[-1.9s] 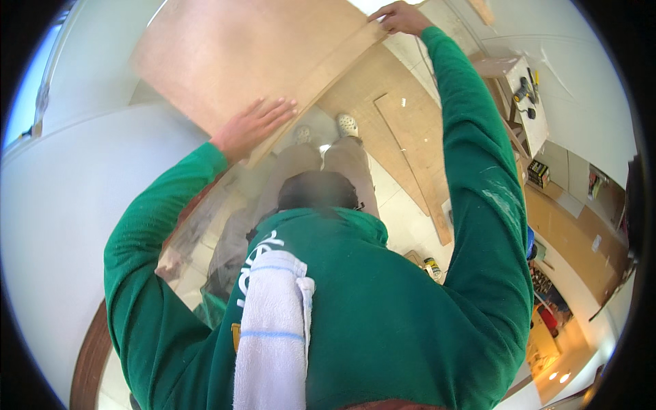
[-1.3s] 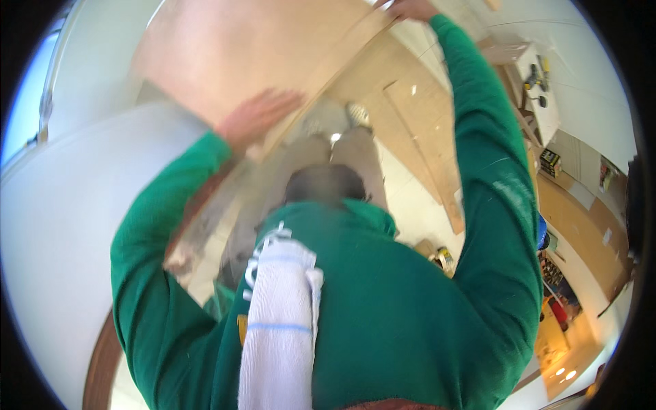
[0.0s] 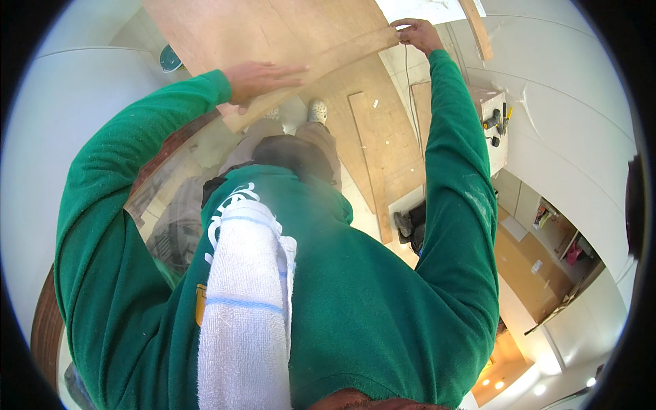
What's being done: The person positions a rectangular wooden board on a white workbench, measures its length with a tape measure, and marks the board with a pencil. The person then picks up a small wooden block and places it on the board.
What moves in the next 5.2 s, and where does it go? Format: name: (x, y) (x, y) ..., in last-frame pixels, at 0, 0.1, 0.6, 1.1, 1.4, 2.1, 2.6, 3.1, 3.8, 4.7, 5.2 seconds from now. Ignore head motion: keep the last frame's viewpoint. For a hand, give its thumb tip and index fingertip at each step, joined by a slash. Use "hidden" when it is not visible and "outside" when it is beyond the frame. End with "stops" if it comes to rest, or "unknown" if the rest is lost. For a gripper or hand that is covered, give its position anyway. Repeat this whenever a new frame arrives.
yellow pencil: hidden hidden hidden hidden (442, 92) (395, 58) (396, 57) (395, 57) (306, 107) (236, 169) (259, 140)
left hand: (239, 106)/(303, 83) (238, 107)/(303, 83) (267, 92)/(320, 77) (237, 109)/(311, 72) (240, 109)/(311, 71) (254, 91)/(308, 73) (262, 87)/(309, 74) (245, 101)/(310, 74) (248, 103)/(308, 77) (270, 100)/(312, 73) (247, 106)/(312, 73)
right hand: (397, 35)/(391, 26) (397, 35)/(391, 26) (456, 15)/outside (569, 241)/(605, 233) (419, 99)/(450, 82) (391, 55)/(396, 49) (390, 53)/(398, 46) (388, 54)/(396, 46) (304, 106)/(313, 87) (236, 171)/(234, 155) (252, 142)/(245, 133)

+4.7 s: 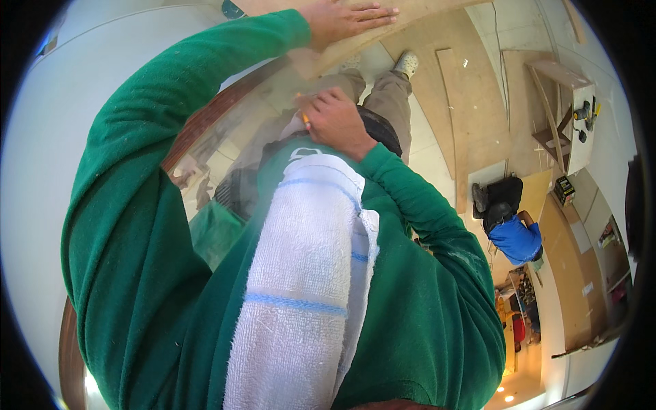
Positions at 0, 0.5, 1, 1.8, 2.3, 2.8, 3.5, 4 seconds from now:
narrow wooden strip: (390, 25) (398, 15) (387, 21) (379, 17) (462, 53) (462, 45) stops
yellow pencil: (305, 119) (332, 89) (435, 35) (535, 64) (520, 94) (505, 117) (500, 1) (420, 10)
rectangular plywood board: (282, 5) (282, 5) (282, 5) (282, 5) (282, 5) (282, 5) outside outside
left hand: (345, 46)/(393, 20) (320, 52)/(392, 20) (310, 55)/(391, 21) (339, 50)/(377, 13) (455, 75)/(473, 51) (472, 92)/(477, 73) (282, 68)/(297, 60) (312, 39)/(306, 45)
right hand: (305, 121)/(304, 103) (325, 90)/(317, 81) (422, 34)/(419, 29) (529, 55)/(525, 51) (472, 149)/(464, 150) (507, 121)/(505, 122) (506, 15)/(497, 1) (427, 28)/(417, 14)

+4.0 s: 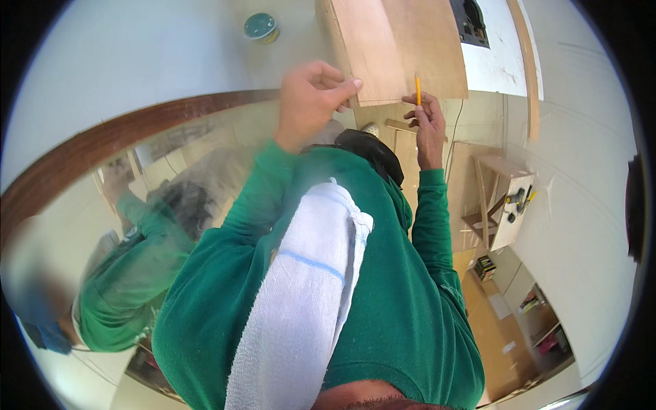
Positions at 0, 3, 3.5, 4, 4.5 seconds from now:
rectangular plywood board: (367, 46) (373, 34) (371, 36) (374, 32) (376, 31)
left hand: (358, 81)/(346, 83) (392, 93)/(374, 90) (384, 90)/(367, 90) (387, 90)/(369, 90) (397, 91)/(381, 91)

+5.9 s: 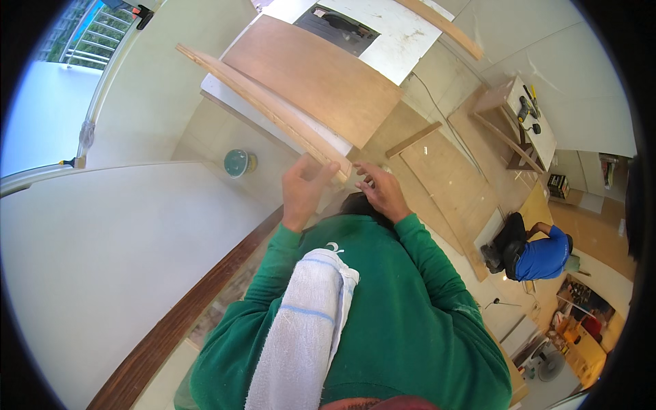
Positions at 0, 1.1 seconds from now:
rectangular plywood board: (269, 105) (273, 127)
left hand: (334, 166)/(329, 169) (274, 152)/(289, 150)

